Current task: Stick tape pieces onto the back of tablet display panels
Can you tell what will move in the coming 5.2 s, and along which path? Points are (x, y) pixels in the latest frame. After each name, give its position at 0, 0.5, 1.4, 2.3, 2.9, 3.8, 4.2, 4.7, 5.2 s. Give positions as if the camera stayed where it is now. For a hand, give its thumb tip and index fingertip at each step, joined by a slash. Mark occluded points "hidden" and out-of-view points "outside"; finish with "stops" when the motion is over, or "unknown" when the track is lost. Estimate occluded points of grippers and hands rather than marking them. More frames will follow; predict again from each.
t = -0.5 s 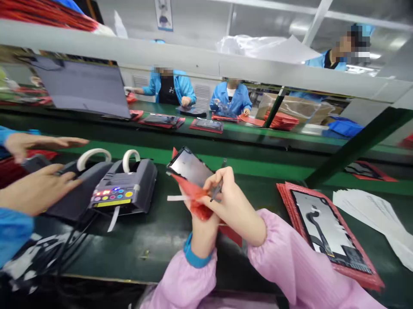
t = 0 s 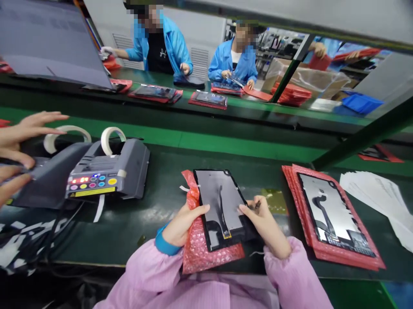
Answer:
display panel on red bubble wrap: (219, 209) (230, 200) (215, 206) (215, 206) (215, 206) (215, 206) (215, 206) (215, 206) (216, 209)
black tweezers: (256, 206) (272, 214) (244, 246) (245, 245) (254, 245) (237, 189) (217, 198) (217, 181) (260, 202)
white tape strip: (185, 189) (164, 203) (209, 259) (208, 263) (198, 265) (226, 188) (206, 214) (204, 206) (204, 208)
left hand: (213, 208)/(208, 189) (190, 214)/(164, 191) (209, 256)/(218, 236) (211, 256)/(217, 235) (206, 253)/(215, 230) (191, 223)/(206, 214) (180, 220)/(195, 215) (196, 226)/(206, 223) (207, 255)/(216, 241)
right hand: (243, 203)/(258, 202) (252, 207)/(268, 210) (235, 241)/(240, 248) (232, 244)/(235, 246) (243, 244)/(239, 241) (212, 198)/(233, 193) (203, 209)/(216, 203) (201, 192)/(214, 185) (246, 200)/(255, 199)

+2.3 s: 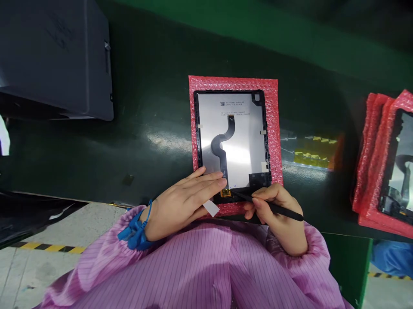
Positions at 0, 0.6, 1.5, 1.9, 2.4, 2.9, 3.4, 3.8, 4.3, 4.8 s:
display panel on red bubble wrap: (232, 144) (232, 144) (232, 144) (232, 144) (232, 144) (230, 150) (204, 133) outside outside outside
display panel on red bubble wrap: (401, 167) (401, 167) (401, 167) (401, 167) (401, 167) (401, 167) (401, 167) (401, 167) outside (293, 98)
black tweezers: (271, 207) (293, 215) (369, 119) (239, 136) (242, 102) (306, 150) (312, 156) outside outside outside
white tape strip: (211, 208) (199, 212) (288, 116) (213, 156) (212, 143) (210, 147) (184, 63) outside (145, 1) (145, 1)
small yellow tape piece: (225, 193) (223, 193) (223, 193) (223, 193) (223, 193) (223, 193) (205, 168) (203, 96) (202, 4) (202, 4)
left hand: (217, 208)/(229, 186) (211, 206)/(229, 185) (189, 172)/(218, 162) (170, 164)/(197, 158) (198, 172)/(213, 168) (212, 206)/(227, 193) (204, 181)/(227, 167) (263, 38)/(248, 35) outside (315, 122)/(295, 133)
right hand: (250, 200)/(255, 203) (271, 208)/(265, 202) (250, 137)/(314, 132) (211, 149)/(235, 143) (209, 120)/(234, 110) (281, 142)/(297, 143) (289, 157)/(291, 156) (386, 218)/(386, 237) (411, 215)/outside outside

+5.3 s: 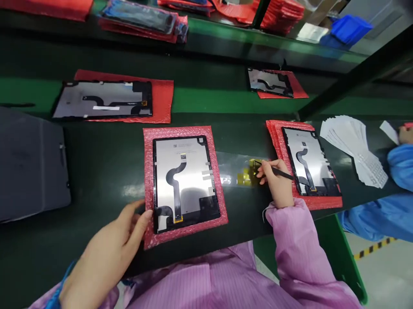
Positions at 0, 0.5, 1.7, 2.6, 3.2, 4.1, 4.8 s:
display panel on red bubble wrap: (185, 182) (188, 185) (188, 185) (188, 185) (188, 185) (188, 185) (156, 181)
black tweezers: (276, 171) (260, 201) (219, 225) (226, 239) (196, 192) (219, 145) (232, 136)
white tape strip: outside outside outside outside (173, 210) (174, 186) (137, 181)
small yellow tape piece: (253, 163) (212, 195) (187, 224) (187, 226) (187, 226) (187, 226) (140, 229)
left hand: (154, 209)/(151, 201) (164, 236)/(161, 212) (177, 237)/(187, 216) outside/(15, 270) (181, 263)/(200, 244) (186, 230)/(186, 206) (151, 225)/(169, 207)
right hand: (262, 161)/(266, 167) (242, 191)/(249, 200) (198, 223)/(205, 229) (211, 227)/(203, 226) (165, 209)/(190, 199) (199, 148)/(215, 144) (222, 132)/(223, 130)

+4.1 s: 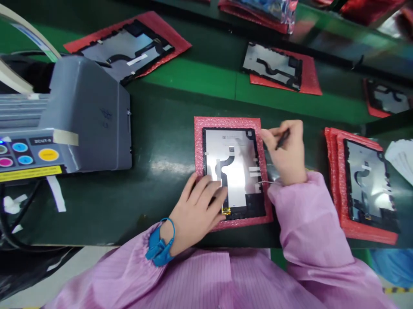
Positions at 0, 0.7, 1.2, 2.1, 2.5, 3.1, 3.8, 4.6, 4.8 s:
display panel on red bubble wrap: (232, 173) (204, 161) (164, 156) (168, 156) stops
display panel on red bubble wrap: (272, 66) (272, 66) (251, 55) (250, 164) (259, 193) (225, 183) (240, 179) stops
black tweezers: (282, 140) (291, 133) (301, 150) (329, 196) (311, 190) (292, 180) (325, 188) (285, 238) (276, 237)
white tape strip: (219, 170) (188, 157) (145, 149) (151, 154) stops
small yellow tape piece: (226, 211) (186, 202) (154, 195) (157, 195) stops
small yellow tape piece: hidden hidden hidden hidden hidden hidden (296, 174) (237, 220) (236, 219)
left hand: (225, 215)/(230, 193) (191, 201)/(214, 189) (147, 198)/(171, 180) (235, 169)/(221, 131) (220, 172)/(216, 150) (215, 164)/(210, 144) (231, 227)/(247, 201) (226, 229)/(237, 207) (226, 229)/(235, 207)
right hand: (257, 139)/(276, 137) (281, 126)/(280, 124) (270, 85)/(262, 75) (303, 186)/(312, 186) (284, 185)/(296, 185) (277, 183)/(282, 182) (312, 179)/(313, 182) (272, 228)/(275, 237) (260, 225)/(264, 236)

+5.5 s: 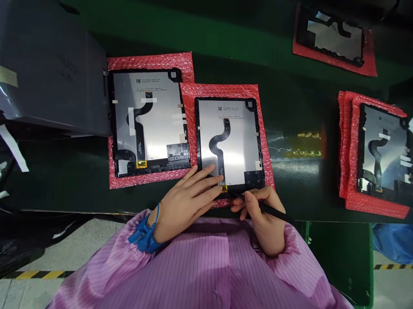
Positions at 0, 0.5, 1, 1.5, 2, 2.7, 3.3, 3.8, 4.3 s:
display panel on red bubble wrap: (229, 144) (229, 144) (229, 144) (229, 144) (229, 144) (229, 144) (229, 144) outside outside
display panel on red bubble wrap: (332, 36) (332, 36) (332, 36) (332, 36) (332, 36) (332, 36) (267, 3) outside outside
black tweezers: (263, 207) (263, 206) (290, 215) (266, 170) (240, 137) (311, 83) (285, 47) outside outside
white tape strip: (14, 149) (14, 149) (14, 149) (189, 181) (203, 149) outside stops
left hand: (215, 200)/(223, 191) (213, 199)/(223, 191) (140, 208)/(169, 172) (196, 209)/(209, 186) (218, 202)/(236, 193) (221, 206)/(228, 179) (223, 199)/(244, 185) unknown
right hand: (243, 195)/(249, 206) (242, 193)/(248, 205) (271, 200)/(264, 193) (232, 182)/(248, 179) (206, 148)/(232, 143) (282, 81)/(296, 78) (282, 59)/(281, 46) outside outside

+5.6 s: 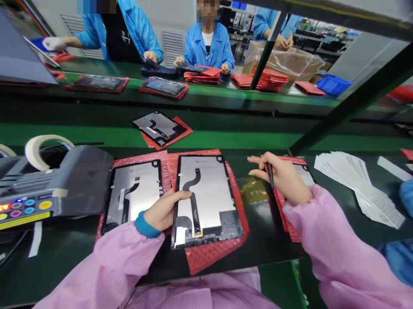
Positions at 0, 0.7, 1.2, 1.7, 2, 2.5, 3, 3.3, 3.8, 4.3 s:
black tweezers: (270, 174) (269, 198) (243, 226) (231, 232) (226, 233) (225, 235) (227, 237) (231, 247) (220, 234) (209, 190)
white tape strip: (35, 239) (35, 239) (35, 239) (35, 239) (35, 239) (35, 239) (35, 239) (35, 239) (52, 240) (194, 199)
small yellow tape piece: hidden (248, 190) (219, 223) (205, 227) (200, 227) (200, 228) stops
right hand: (253, 170)/(260, 172) (256, 189)/(263, 195) (234, 214)/(242, 225) (223, 221)/(226, 232) (213, 222)/(221, 234) (211, 224)/(218, 235) (213, 224)/(219, 234) (221, 243)/(219, 235) (212, 225)/(210, 229) (184, 203)/(204, 198)

